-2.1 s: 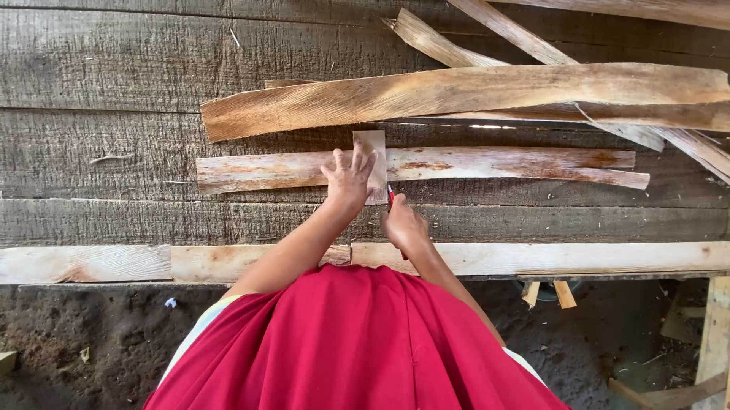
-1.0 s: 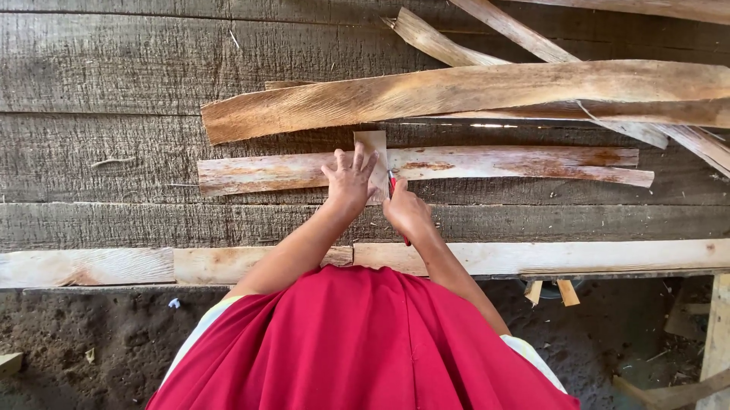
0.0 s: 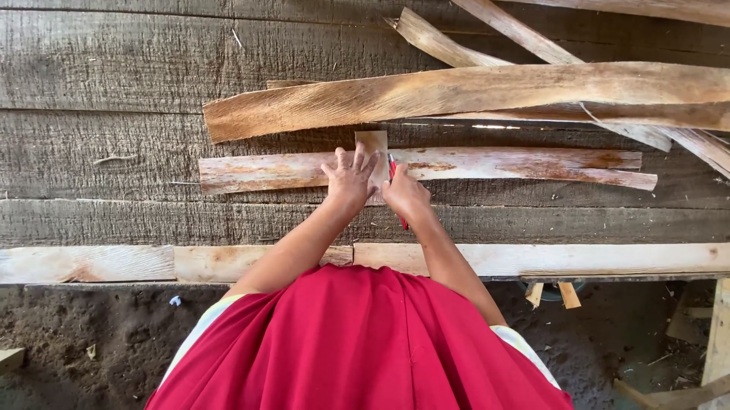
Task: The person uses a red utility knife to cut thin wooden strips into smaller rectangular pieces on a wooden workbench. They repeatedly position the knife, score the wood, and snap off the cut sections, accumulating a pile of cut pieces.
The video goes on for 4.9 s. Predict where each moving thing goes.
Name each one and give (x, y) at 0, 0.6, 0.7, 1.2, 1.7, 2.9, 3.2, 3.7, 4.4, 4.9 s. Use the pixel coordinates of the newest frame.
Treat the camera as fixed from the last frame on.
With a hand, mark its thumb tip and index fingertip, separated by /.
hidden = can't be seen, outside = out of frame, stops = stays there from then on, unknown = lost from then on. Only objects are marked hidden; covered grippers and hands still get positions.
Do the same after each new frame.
red utility knife: (392, 174) (395, 205) (401, 192) (392, 170) (394, 201) (393, 205) (444, 204) (464, 191) (455, 197) (420, 188)
small rectangular template piece: (372, 166) (373, 166) (372, 166) (372, 166) (373, 168) (372, 168) (373, 167) (374, 166) (373, 166) (399, 160)
pale wooden strip with split end: (429, 166) (430, 166) (430, 165) (429, 166) (430, 165) (428, 166) (430, 165) (462, 161) (432, 164) (435, 165)
left hand: (374, 190)/(374, 159) (373, 191)/(374, 158) (372, 192)/(373, 158) (373, 190)/(374, 159) (372, 193)/(374, 159) (373, 193)/(372, 160) (375, 191)/(375, 158) (374, 193)/(374, 157) (374, 193)/(372, 156) (349, 183)/(355, 141)
right hand: (384, 185)/(396, 180) (387, 219)/(399, 218) (393, 202)/(405, 199) (381, 187)/(395, 175) (388, 215)/(400, 211) (384, 221)/(395, 216) (428, 191)/(437, 192) (452, 173)/(458, 177) (456, 174)/(459, 184) (404, 193)/(408, 192)

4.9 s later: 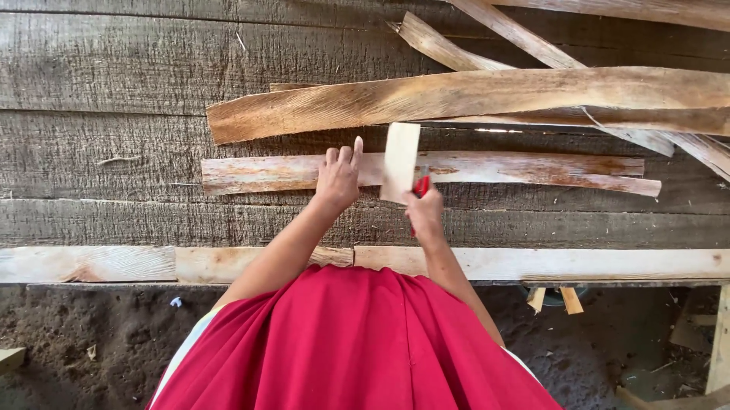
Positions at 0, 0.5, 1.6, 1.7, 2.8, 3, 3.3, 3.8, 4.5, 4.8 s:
red utility knife: (421, 190) (463, 170) (399, 188) (394, 184) (400, 230) (401, 245) (406, 217) (403, 192) (379, 181) (374, 193)
small rectangular template piece: (400, 162) (423, 154) (430, 139) stops
pale wooden strip with split end: (436, 167) (432, 177) (431, 174) (430, 173) (428, 175) (429, 178) (525, 171) stops
short pale wooden strip: hidden hidden hidden hidden hidden hidden (290, 186) (295, 173) (311, 166) (299, 183)
left hand: (350, 184)/(357, 143) (367, 174)/(364, 163) (377, 193)/(372, 154) (378, 192)/(370, 153) (376, 191)/(372, 152) (378, 191)/(372, 154) (378, 196)/(372, 156) (368, 197)/(379, 166) (321, 182)/(320, 190) (298, 184)/(298, 184)
right hand: (405, 195)/(409, 194) (457, 174)/(464, 165) (390, 187)/(397, 190) (387, 184)/(393, 186) (386, 201)/(391, 199) (383, 210)/(389, 211) (397, 203)/(402, 204) (393, 194)/(397, 190) (369, 202)/(373, 165) (364, 207)/(365, 189)

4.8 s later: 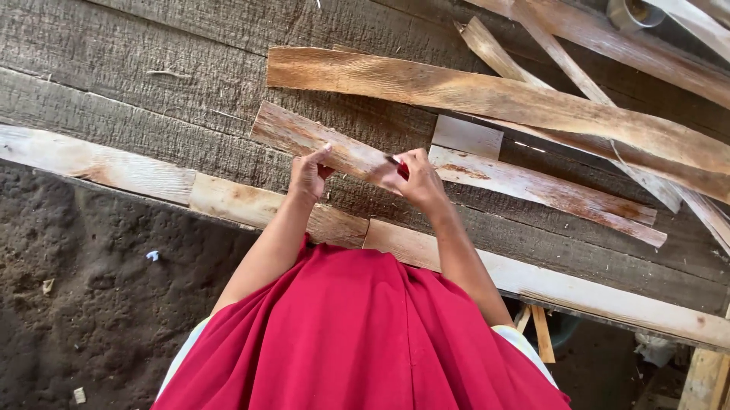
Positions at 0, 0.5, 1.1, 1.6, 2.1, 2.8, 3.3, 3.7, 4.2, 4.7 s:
red utility knife: (403, 170) (362, 165) (375, 153) (352, 150) (345, 138) (348, 136) (451, 199) (399, 202) (406, 160) (379, 162)
pale wooden strip with split end: (546, 190) (546, 190) (546, 190) (546, 190) (546, 190) (546, 190) (540, 187) (489, 178) (428, 167) (436, 174)
short pale wooden strip: (331, 147) (344, 155) (328, 133) (318, 141) (282, 96) (168, 79) stops
left hand: (329, 147)/(328, 149) (328, 154)/(325, 156) (303, 132)/(303, 118) (279, 125)/(272, 101) (270, 115)/(271, 91) (277, 126)/(251, 97) (371, 177)/(384, 168) (376, 158)/(370, 147) (319, 138)/(307, 124) (321, 156)/(316, 135)
right hand: (390, 181)/(395, 165) (339, 164)/(349, 166) (358, 160)/(364, 153) (337, 163)/(344, 161) (339, 142)/(342, 145) (336, 144)/(344, 140) (463, 180)/(478, 192) (404, 175)/(412, 181) (382, 163)/(397, 160) (363, 168)/(377, 152)

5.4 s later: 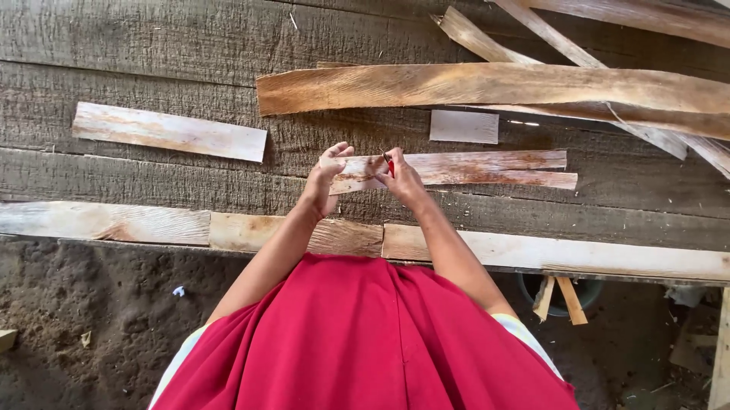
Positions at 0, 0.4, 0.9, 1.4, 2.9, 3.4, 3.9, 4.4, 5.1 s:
red utility knife: (390, 166) (390, 166) (426, 154) (430, 159) (463, 158) (448, 162) (432, 162) (393, 161) (413, 164)
pale wooden strip with split end: (451, 169) (460, 167) (446, 161) (433, 160) (450, 138) (421, 170) (415, 164) (426, 167) (431, 164)
left hand: (343, 169)/(344, 145) (358, 179)/(353, 147) (305, 142)/(312, 151) (302, 143)/(308, 143) (295, 112)/(305, 116) (312, 155)/(297, 121) (317, 147)/(299, 110) (334, 147)/(316, 115) (339, 147)/(322, 112)
right hand: (374, 183)/(380, 165) (378, 182)/(383, 166) (423, 172)/(420, 146) (414, 178)/(423, 154) (451, 161)/(454, 155) (443, 157)/(443, 161) (427, 162)/(434, 159) (381, 161)/(394, 157) (391, 169)/(413, 163)

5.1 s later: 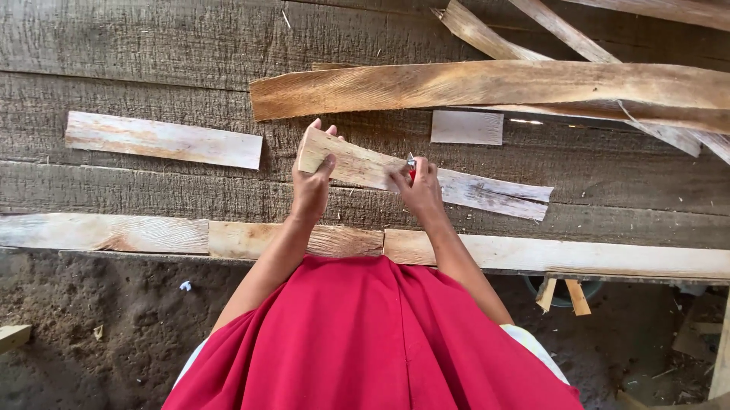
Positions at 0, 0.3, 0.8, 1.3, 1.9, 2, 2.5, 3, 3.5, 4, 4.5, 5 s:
red utility knife: (412, 170) (422, 169) (438, 173) (440, 180) (449, 189) (458, 183) (431, 175) (453, 213) (383, 167) (374, 166) stops
pale wooden strip with split end: (427, 182) (429, 181) (418, 176) (408, 180) (424, 178) (424, 178) (424, 178) (426, 178) (426, 178) (423, 179) (424, 182) (428, 183)
left hand: (334, 156)/(315, 122) (339, 155)/(321, 115) (331, 146)/(308, 120) (316, 151)/(304, 130) (348, 200)/(341, 169) (352, 194)/(347, 165) (380, 183)/(376, 153) (344, 178)/(358, 149) (308, 175)/(287, 159) (314, 175)/(298, 159) (316, 187)/(303, 164) (320, 183)/(312, 164)
right hand: (389, 175)/(412, 167) (398, 178)/(418, 165) (423, 180)/(432, 162) (431, 197)/(440, 173) (446, 195)/(449, 191) (453, 186)/(454, 184) (415, 188)/(429, 178) (452, 185)/(454, 184) (367, 188)/(382, 167) (349, 187)/(378, 165) (344, 182)/(377, 160) (342, 179)/(376, 162)

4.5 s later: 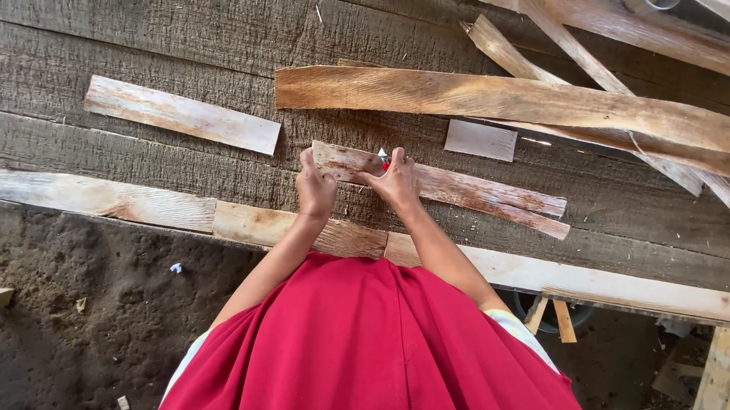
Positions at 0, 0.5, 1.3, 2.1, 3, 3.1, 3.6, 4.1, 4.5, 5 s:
red utility knife: (386, 162) (387, 161) (414, 171) (468, 231) (479, 236) (486, 219) (487, 143) (493, 165) (452, 208) (449, 228)
small rectangular template piece: (480, 140) (480, 140) (480, 140) (480, 140) (480, 140) (480, 140) (472, 137) (478, 144) (428, 177) (434, 176)
left hand: (329, 177)/(319, 153) (335, 173)/(328, 154) (349, 171)/(338, 143) (407, 196)/(416, 171) (432, 193)/(442, 166) (435, 192)/(444, 164) (437, 194)/(423, 152) (411, 178)/(415, 149) (419, 179)/(415, 149) (428, 195)/(433, 169)
right hand: (357, 175)/(391, 159) (356, 173)/(390, 160) (400, 186)/(413, 167) (488, 213)/(493, 216) (488, 211)/(496, 209) (483, 196)/(487, 192) (486, 163)/(487, 137) (496, 161)/(494, 149) (439, 196)/(442, 190) (439, 206)/(440, 203)

